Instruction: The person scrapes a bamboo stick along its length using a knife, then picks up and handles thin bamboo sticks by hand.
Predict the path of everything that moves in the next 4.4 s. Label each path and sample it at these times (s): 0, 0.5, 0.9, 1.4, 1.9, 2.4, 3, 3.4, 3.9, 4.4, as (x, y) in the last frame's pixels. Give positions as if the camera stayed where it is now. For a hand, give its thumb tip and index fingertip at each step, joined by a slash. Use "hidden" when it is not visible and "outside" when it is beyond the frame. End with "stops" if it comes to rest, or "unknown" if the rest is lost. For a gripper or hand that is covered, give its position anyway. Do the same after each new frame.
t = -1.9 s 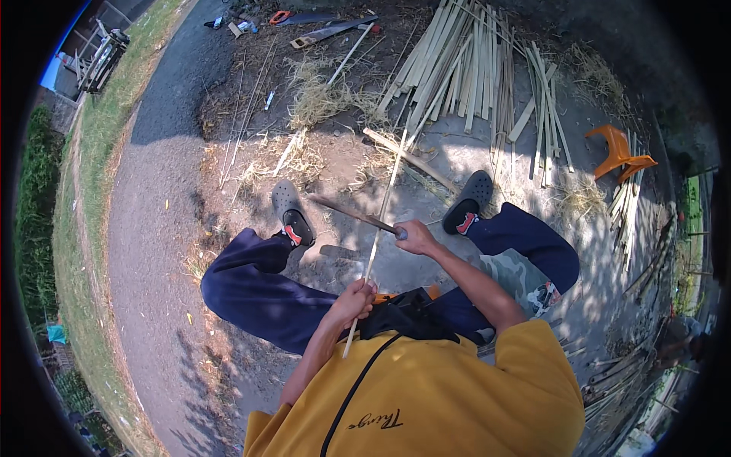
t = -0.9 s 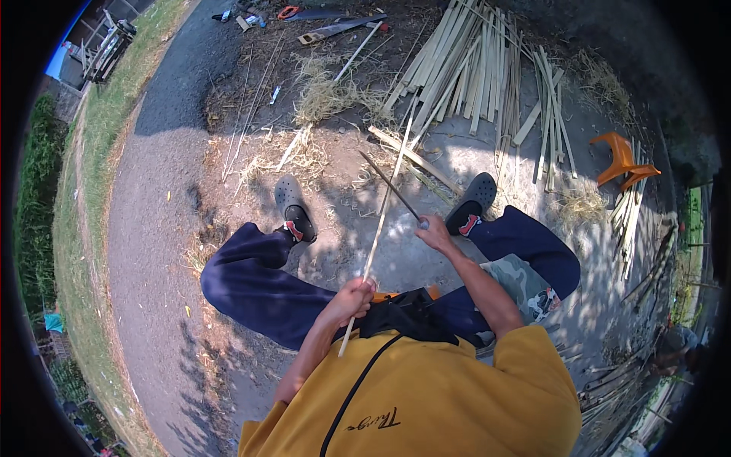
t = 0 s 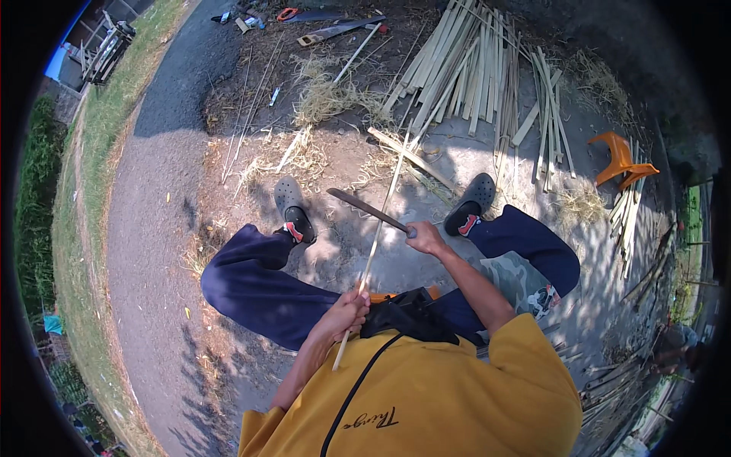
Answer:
long-bladed knife: (377, 214) (374, 217) (389, 206) (387, 207) (384, 191) (390, 154) (398, 155) (395, 157) (397, 127) (403, 145)
long bamboo stick: (377, 235) (377, 231) (380, 236) (379, 231) (367, 225) (361, 218) (340, 216) (338, 203) (301, 165) (308, 226)
left hand: (366, 290)/(367, 300) (367, 285)/(367, 293) (372, 293)/(375, 299) (372, 266)/(371, 271) (355, 239)/(366, 242) (361, 224)/(358, 208) (333, 232)/(340, 227) (338, 218)/(341, 205) (282, 166)/(289, 161) (295, 229)/(291, 225)
right hand: (410, 237)/(411, 231) (409, 238)/(409, 232) (414, 233)/(414, 225) (413, 233)/(414, 225) (407, 218)/(409, 212) (409, 193)/(414, 181) (416, 196)/(420, 182) (414, 196)/(417, 188) (413, 179)/(418, 170) (417, 205)/(420, 207)

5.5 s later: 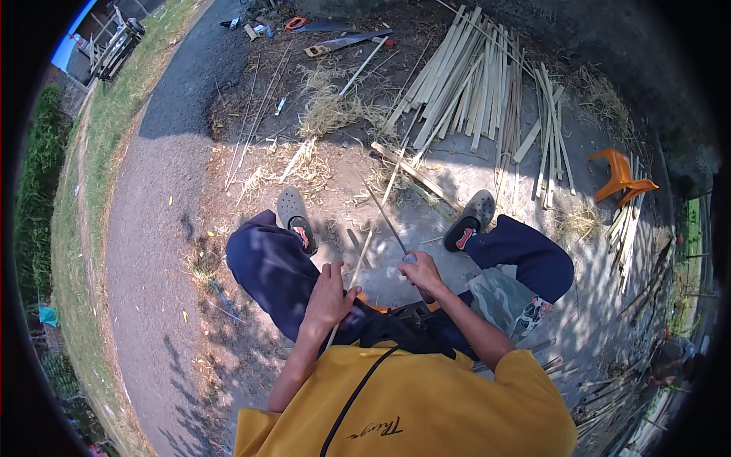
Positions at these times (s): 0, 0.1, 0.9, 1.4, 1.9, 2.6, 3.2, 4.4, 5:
long-bladed knife: (393, 230) (396, 222) (376, 238) (379, 253) (381, 250) (376, 249) (379, 248) (379, 244) (380, 238)
long bamboo stick: (367, 243) (370, 236) (386, 240) stops
left hand: (355, 284)/(341, 262) (357, 280)/(344, 266) (375, 282)/(389, 290) (380, 285)/(387, 293) stops
right hand: (402, 263)/(405, 266) (405, 262)/(408, 264) (400, 271)/(403, 264) (409, 276)/(411, 267) (411, 277)/(414, 271) (402, 273)/(407, 265) (403, 272)/(409, 267) (402, 265)/(407, 260) (403, 262)/(410, 258)

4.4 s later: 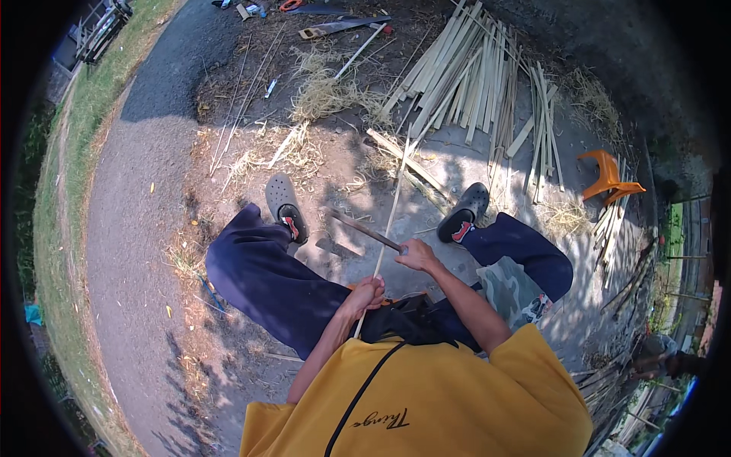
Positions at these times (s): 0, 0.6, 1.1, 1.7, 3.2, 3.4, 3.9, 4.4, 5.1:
long-bladed knife: (373, 234) (375, 228) (369, 236) (368, 228) (379, 215) (430, 186) (418, 186) (404, 206) (417, 227)
long bamboo stick: (387, 232) (387, 231) (388, 231) (388, 231) (389, 230) (380, 243) (241, 153) (304, 148) (323, 153)
left hand: (381, 273)/(382, 282) (381, 274)/(382, 283) (381, 274)/(381, 281) (382, 276)/(382, 285) (379, 272)/(379, 282) (355, 297)/(354, 308) (229, 188)/(222, 192) (276, 169)/(273, 175) (234, 155)/(227, 152)
right hand: (397, 256)/(402, 251) (399, 253)/(404, 248) (395, 259)/(399, 253) (395, 253)/(400, 246) (405, 244)/(412, 238) (429, 214)/(436, 216) (418, 213)/(425, 216) (413, 232)/(423, 226) (430, 251)/(433, 236)

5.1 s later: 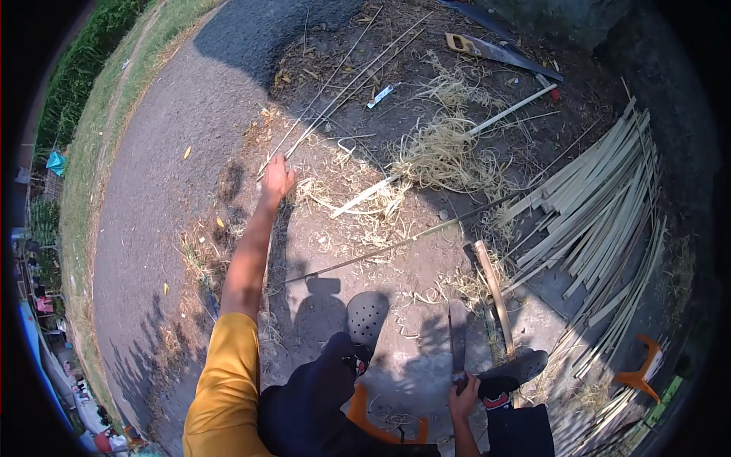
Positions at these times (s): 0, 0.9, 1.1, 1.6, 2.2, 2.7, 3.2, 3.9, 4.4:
long-bladed knife: (458, 352) (460, 355) (460, 354) (456, 352) (458, 370) stops
bunch of thin bamboo sticks: (339, 94) (333, 105) (329, 103) (332, 95) (594, 207) (675, 312) (615, 280) (611, 361) (614, 331)
left hand: (291, 166)/(285, 156) (291, 157)/(284, 151) (284, 154)/(279, 151) (277, 162)/(284, 171) (292, 283)/(276, 276) (327, 454)/(309, 427) (414, 294)/(402, 287) (418, 363)/(415, 358) (426, 289)/(440, 257)
right hand: (455, 384)/(468, 371) (452, 398)/(461, 384) (451, 397)/(460, 383) (463, 385)/(470, 374) (588, 413)/(620, 401) (586, 404)/(644, 373) (628, 383)/(628, 376) (630, 373)/(624, 370) (616, 377)/(625, 378)

